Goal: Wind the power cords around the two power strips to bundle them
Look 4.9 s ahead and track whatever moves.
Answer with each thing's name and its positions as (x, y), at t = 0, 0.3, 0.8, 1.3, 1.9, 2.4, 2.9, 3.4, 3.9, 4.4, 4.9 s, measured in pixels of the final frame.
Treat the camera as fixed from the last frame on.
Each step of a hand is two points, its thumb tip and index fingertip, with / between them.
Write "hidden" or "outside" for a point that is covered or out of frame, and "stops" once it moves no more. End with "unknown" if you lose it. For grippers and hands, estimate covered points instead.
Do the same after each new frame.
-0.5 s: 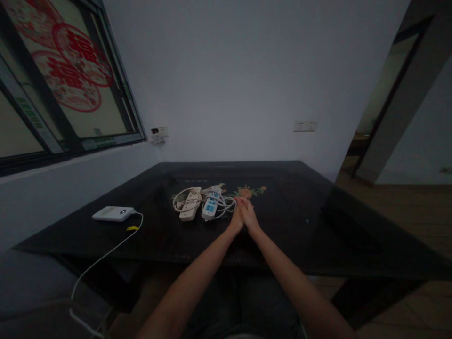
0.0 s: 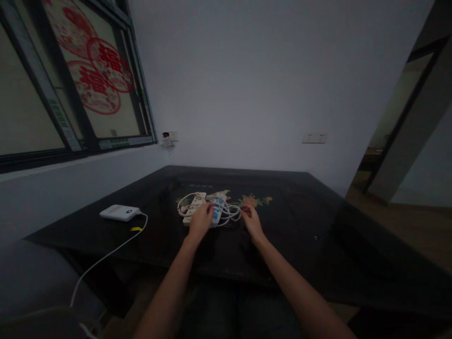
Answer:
white power strip with blue sockets and cord: (218, 209) (215, 210) (222, 215) (258, 243) (241, 241) (260, 252) (256, 253) (246, 251) (242, 246) (248, 233) (249, 235)
left hand: (214, 209)/(217, 207) (211, 213)/(209, 215) (220, 217)/(222, 220) (251, 257)/(247, 246) (242, 259)/(231, 243) (251, 281)/(236, 247) (254, 286)/(241, 240) (241, 271)/(223, 235) (237, 256)/(223, 233) (239, 235)/(236, 227) (237, 249)/(240, 244)
right hand: (242, 209)/(243, 206) (236, 208)/(239, 203) (244, 212)/(243, 206) (290, 244)/(291, 228) (280, 249)/(276, 237) (270, 256)/(267, 249) (270, 266)/(262, 262) (303, 251)/(308, 250) (278, 251)/(281, 248) (278, 248)/(281, 246) (274, 249)/(278, 247)

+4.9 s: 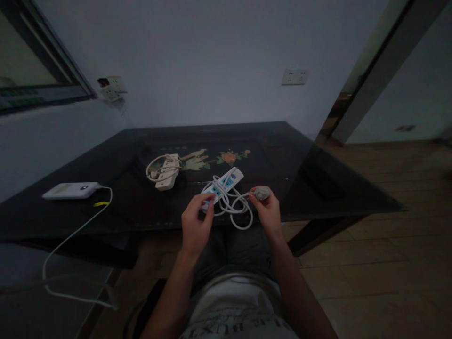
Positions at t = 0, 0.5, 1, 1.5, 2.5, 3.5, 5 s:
left hand: (213, 202)/(216, 196) (231, 223)/(232, 209) (225, 208)/(227, 206) (224, 208)/(228, 200) (216, 231)/(216, 211) (206, 225)/(212, 221) (195, 194)/(202, 193)
right hand: (249, 195)/(253, 192) (251, 196)/(258, 187) (233, 200)/(230, 184) (233, 209)/(236, 190) (246, 207)/(245, 197) (254, 213)/(254, 210) (241, 194)/(242, 201)

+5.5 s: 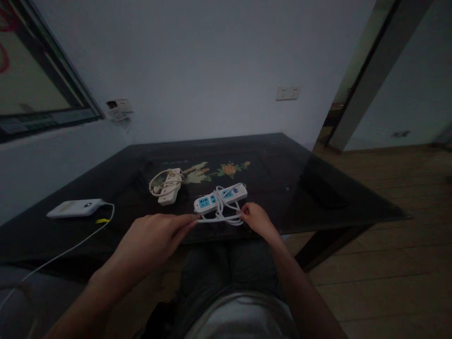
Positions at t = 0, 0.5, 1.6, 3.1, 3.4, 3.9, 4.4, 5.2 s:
right hand: (240, 213)/(241, 215) (238, 208)/(239, 214) (234, 219)/(232, 205) (229, 230)/(226, 223) (230, 238)/(224, 232) (267, 238)/(265, 243) (300, 192)/(300, 200) (307, 104)/(300, 114)

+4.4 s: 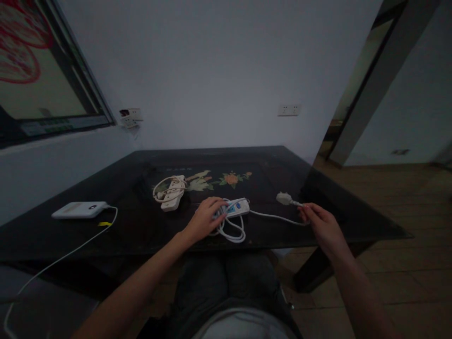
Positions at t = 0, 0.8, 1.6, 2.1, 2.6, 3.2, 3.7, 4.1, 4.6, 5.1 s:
left hand: (226, 217)/(229, 208) (225, 217)/(228, 200) (220, 196)/(220, 189) (212, 192)/(216, 190) (225, 198)/(227, 202) (229, 199)/(230, 197) (233, 200)/(236, 192) (236, 196)/(238, 194) (231, 199)/(231, 196) (210, 190)/(210, 185)
right hand: (301, 205)/(301, 213) (307, 123)/(300, 132) (263, 119)/(258, 131) (244, 160)/(243, 164) (248, 173)/(247, 176) (247, 189)/(246, 191) (247, 191)/(245, 194) (242, 199)/(241, 202) (245, 214)/(236, 197) (259, 186)/(254, 185)

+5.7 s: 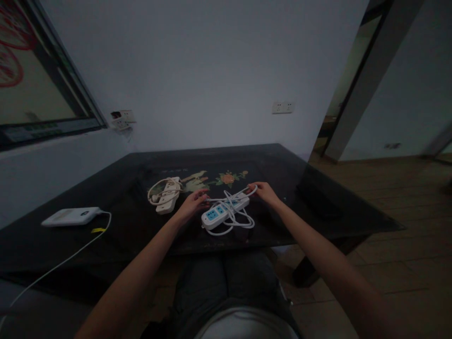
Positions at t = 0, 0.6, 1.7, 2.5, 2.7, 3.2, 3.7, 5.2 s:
white power strip with blue sockets and cord: (226, 209) (226, 208) (238, 208) (239, 208) (239, 208) (240, 208) (238, 208) (250, 207)
left hand: (208, 196)/(208, 191) (201, 191)/(198, 184) (130, 152)/(124, 149) (210, 169)/(203, 164) (234, 166)/(230, 161) (265, 181)/(263, 181) (247, 174)/(250, 167) (224, 232)/(228, 229)
right hand: (248, 185)/(246, 189) (242, 212)/(237, 189) (255, 214)/(252, 200) (255, 213)/(253, 200) (255, 213)/(253, 200) (254, 214)/(253, 200) (254, 216)/(252, 197) (259, 218)/(261, 204)

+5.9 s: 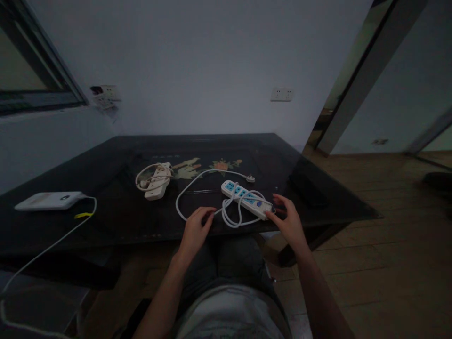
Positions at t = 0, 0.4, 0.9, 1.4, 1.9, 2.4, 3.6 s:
left hand: (213, 215)/(217, 212) (215, 214)/(218, 210) (222, 219)/(221, 206) (214, 215)/(216, 205) (206, 208)/(210, 201) (207, 181)/(210, 167) (214, 209)/(219, 209)
right hand: (266, 210)/(272, 197) (260, 218)/(267, 201) (252, 213)/(260, 202) (258, 188)/(261, 179) (244, 174)/(243, 173) (212, 181)/(206, 170) (229, 214)/(226, 204)

